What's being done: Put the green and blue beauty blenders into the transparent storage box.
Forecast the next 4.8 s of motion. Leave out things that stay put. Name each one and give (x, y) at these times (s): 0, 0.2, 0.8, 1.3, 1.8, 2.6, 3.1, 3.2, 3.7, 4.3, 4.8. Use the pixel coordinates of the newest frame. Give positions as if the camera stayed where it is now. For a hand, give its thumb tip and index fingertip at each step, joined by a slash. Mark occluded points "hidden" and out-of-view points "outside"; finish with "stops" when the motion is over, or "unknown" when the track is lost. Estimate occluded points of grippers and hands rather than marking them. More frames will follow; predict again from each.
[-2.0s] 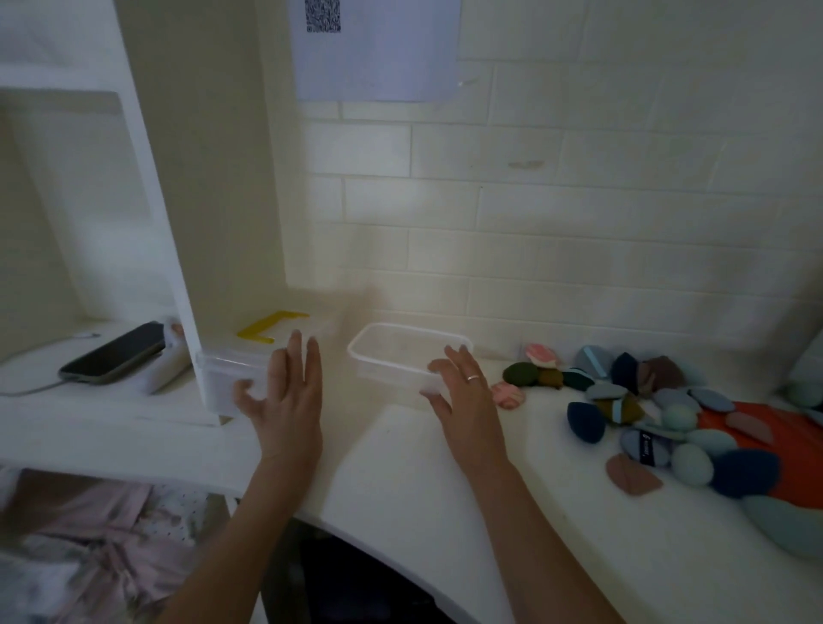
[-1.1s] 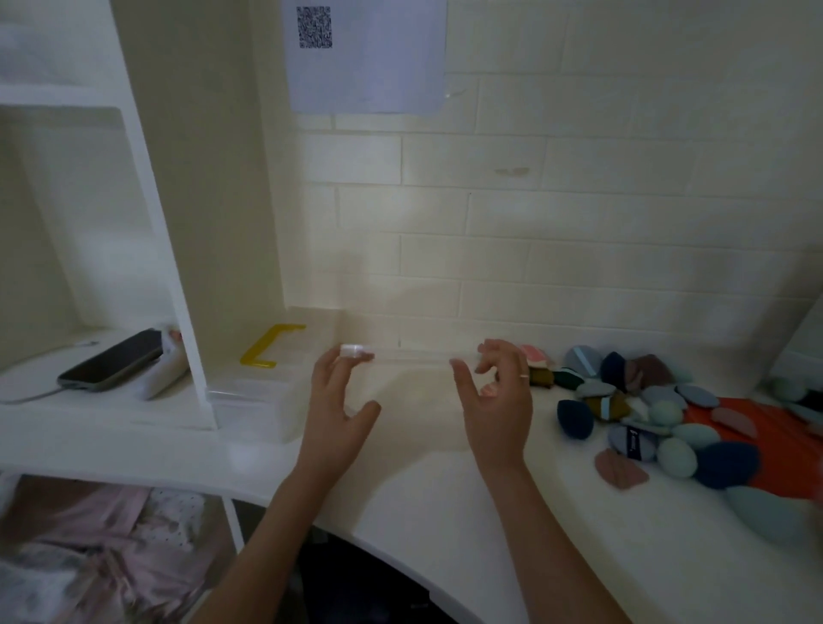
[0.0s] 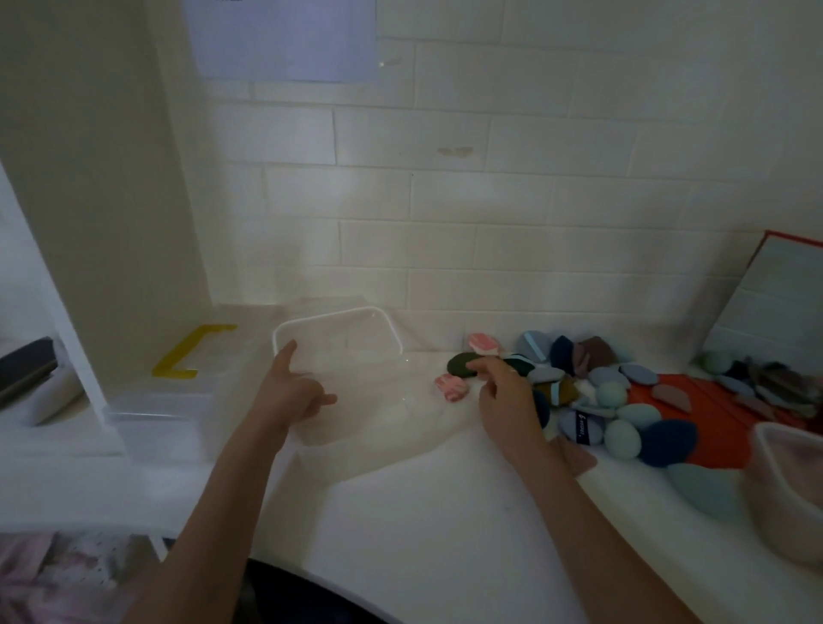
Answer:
transparent storage box with hinged lid: (364, 401) (370, 398) (436, 406) (441, 409) (443, 408) (449, 407) (441, 401) stops
mint green beauty blender: (639, 417) (639, 417) (626, 392) (616, 373) hidden hidden hidden hidden (453, 354) (431, 379) (396, 412)
mint green beauty blender: (611, 395) (611, 395) (611, 395) (611, 395) (584, 385) (555, 308) (452, 338) (453, 338) (409, 344) (380, 352) (376, 360)
mint green beauty blender: (622, 439) (622, 439) hidden hidden hidden hidden (447, 379) (448, 377) (418, 364) (367, 368) (355, 373)
left hand: (323, 397)/(303, 344) (324, 382)/(325, 341) (390, 405)/(385, 331) (395, 399)/(389, 332) (396, 405)/(394, 335) (408, 398)/(397, 334) (471, 389)/(454, 358) (469, 390)/(454, 359) (424, 345)/(414, 353) (392, 359)/(375, 353) (377, 367)/(368, 348)
right hand: (489, 387)/(469, 365) (505, 365)/(488, 356) (600, 435)/(608, 409) (640, 357)/(619, 352) (575, 387)/(579, 370) (550, 328)/(537, 299) (434, 356)/(437, 325) (438, 353)/(441, 324) (438, 337)/(429, 330) (440, 383)/(404, 364) (400, 421)/(388, 392)

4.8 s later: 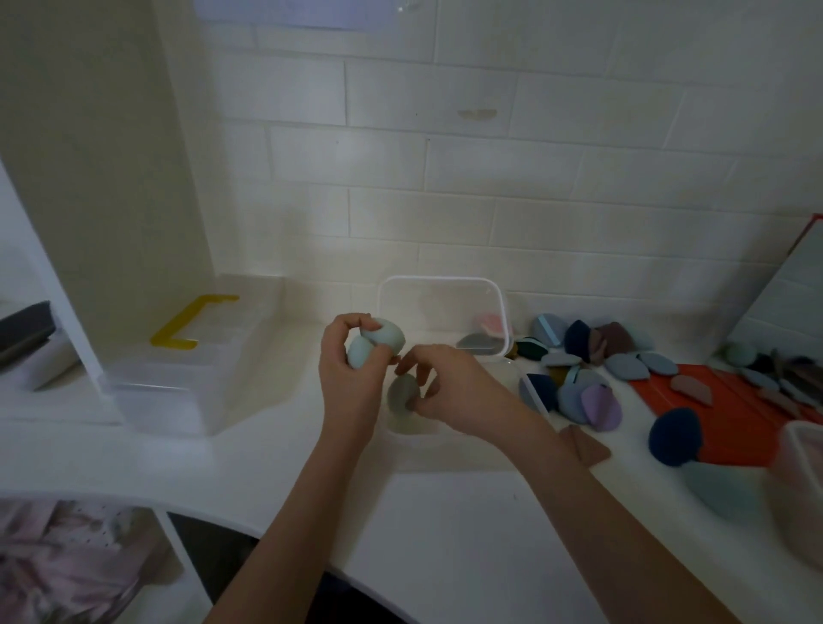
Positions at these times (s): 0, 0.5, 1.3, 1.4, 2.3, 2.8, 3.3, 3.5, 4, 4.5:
mint green beauty blender: (404, 395) (398, 403) (400, 414) stops
mint green beauty blender: (385, 338) (396, 340) (410, 354) (414, 356) (427, 388) (417, 410) (408, 408) hidden hidden hidden
mint green beauty blender: (361, 351) (373, 355) (382, 364) (383, 365) (371, 372) (371, 373) (393, 367) (403, 382) (408, 376) (414, 377)
left hand: (385, 346)/(376, 326) (402, 353)/(389, 321) (403, 366)/(411, 340) (403, 367)/(415, 342) (384, 368)/(396, 384) (387, 369)/(397, 379) (399, 359)/(405, 362) (403, 372)/(421, 379) (414, 375)/(428, 369) (417, 407)/(407, 363)
right hand: (407, 403)/(395, 372) (406, 400)/(408, 399) (437, 365)/(422, 373) (436, 353)/(417, 371) (425, 362)/(429, 376) (401, 422)/(409, 400) (398, 419)/(400, 389) (406, 422)/(405, 385) (402, 390)/(409, 349) (415, 376)/(407, 354)

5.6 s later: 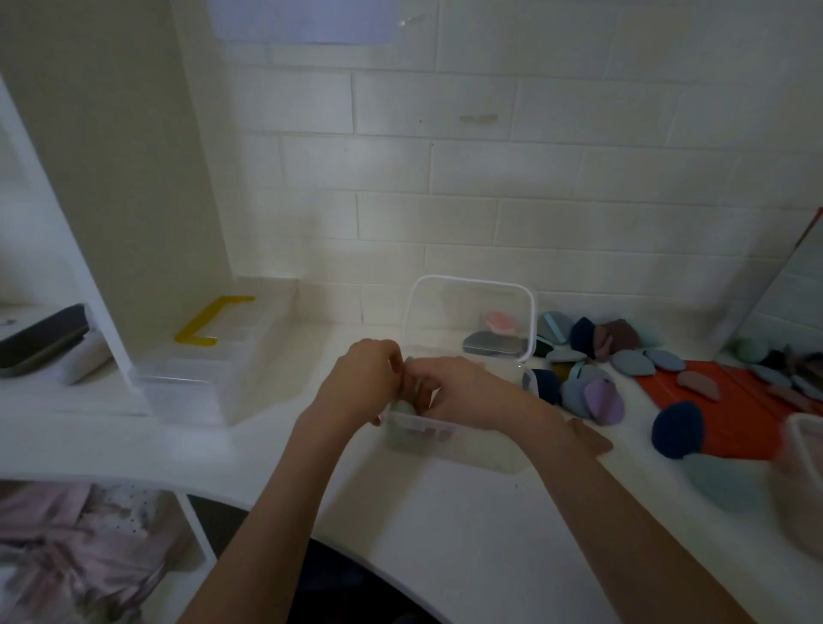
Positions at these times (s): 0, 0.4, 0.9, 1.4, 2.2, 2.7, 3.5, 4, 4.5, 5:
transparent storage box with hinged lid: (465, 383) (460, 381) (455, 379) (455, 378) (429, 365) stops
mint green beauty blender: (409, 385) (399, 369) stops
large pale teal beauty blender: (724, 482) (724, 482) (724, 482) (724, 482) (724, 482) hidden hidden (595, 350) (592, 340) (610, 328)
left hand: (395, 370)/(401, 374) (386, 366)/(400, 374) (387, 364)/(400, 365) (390, 364)/(400, 360) (462, 344)/(469, 338) (546, 354)/(556, 351) (627, 407)/(641, 410) (609, 357)/(588, 338) (621, 341)/(592, 334) (608, 321)/(616, 321)
right hand: (418, 416)/(402, 396) (418, 422)/(424, 428) (421, 421)/(424, 397) (419, 418)/(414, 385) (505, 370)/(489, 357) (603, 375)/(596, 367) (671, 427)/(640, 404) (663, 332)/(656, 327) (641, 345)/(648, 332) (611, 319)/(604, 319)

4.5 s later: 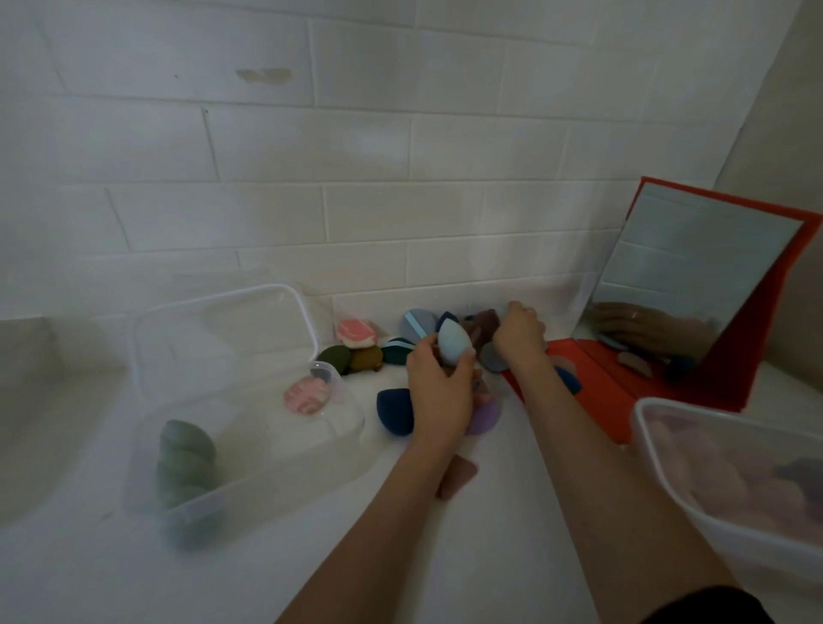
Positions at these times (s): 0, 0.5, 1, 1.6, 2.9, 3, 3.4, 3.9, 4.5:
large pale teal beauty blender: (453, 341) (464, 331) (408, 342) (403, 336) (395, 354) (394, 355) (379, 354) (387, 352) (410, 336)
small navy beauty blender: hidden hidden hidden hidden hidden hidden hidden (479, 334) (444, 322)
dark teal angled beauty blender: (396, 410) (396, 410) (413, 400) (428, 389) (418, 367) stops
left hand: (477, 342)/(452, 334) (458, 324)/(468, 323) (416, 339)/(407, 332) (400, 331)/(406, 329) (404, 352)/(385, 343) (398, 352)/(384, 346) (380, 348)/(372, 345) (395, 341)/(388, 347) (421, 336)/(405, 330)
right hand: (507, 332)/(512, 316) (467, 316)/(459, 318) (449, 364)/(423, 353) (401, 412)/(398, 386) (482, 358)/(458, 352) (489, 353)/(468, 346) (486, 344)/(469, 323) (475, 329)/(492, 323) (445, 322)/(454, 304)

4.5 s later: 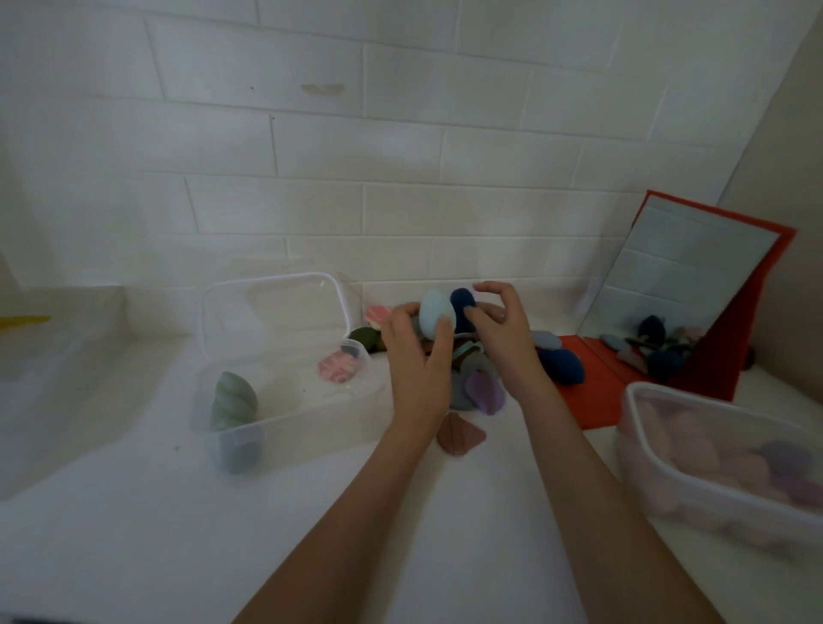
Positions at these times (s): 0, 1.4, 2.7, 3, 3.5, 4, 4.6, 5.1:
large pale teal beauty blender: (436, 314) (97, 315) (178, 340) (224, 386) (232, 405) (228, 422) stops
small pale green beauty blender: hidden (230, 318) (236, 330) (214, 333) (227, 319) (260, 316) (282, 340) (311, 337)
small navy beauty blender: (463, 309) (277, 393) (251, 352) (231, 354) (246, 340) (284, 337) (299, 359) (304, 363)
left hand: (445, 315)/(431, 310) (202, 290)/(230, 292) (301, 340)/(274, 308) (268, 345)/(240, 316) (261, 305)/(253, 301) (292, 343)/(283, 298) (318, 365)/(307, 295) (313, 363)/(317, 312)
right hand: (464, 308)/(472, 293) (276, 394)/(277, 371) (279, 292)/(276, 316) (279, 352)/(300, 341) (285, 376)/(293, 361) (308, 319)/(295, 352) (281, 316)/(288, 338) (317, 317)/(324, 323)

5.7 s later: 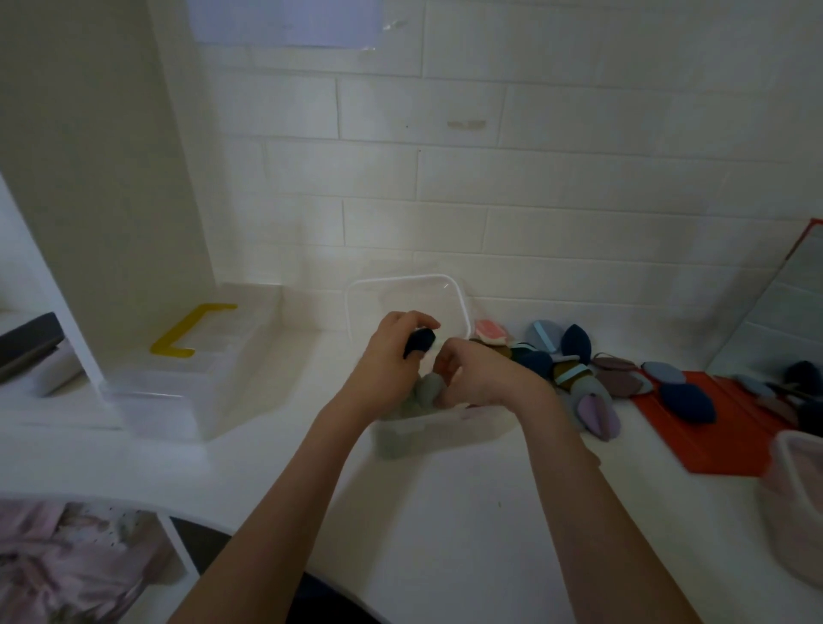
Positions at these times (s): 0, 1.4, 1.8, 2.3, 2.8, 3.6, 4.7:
small pale green beauty blender: (430, 389) (408, 389) (413, 380) (412, 385) stops
small navy beauty blender: (419, 341) hidden hidden (411, 352) (437, 369) (414, 431) (417, 431)
left hand: (415, 340)/(434, 322) (404, 357)/(416, 349) (424, 379)/(423, 376) (425, 388)/(416, 324) (428, 378)/(417, 330) (415, 375)/(419, 357) (382, 347)/(399, 343)
right hand: (430, 405)/(429, 372) (408, 407)/(414, 369) (408, 405)/(417, 372) (402, 369)/(402, 343) (442, 373)/(423, 353) (415, 434)/(413, 423) (429, 397)/(413, 392)

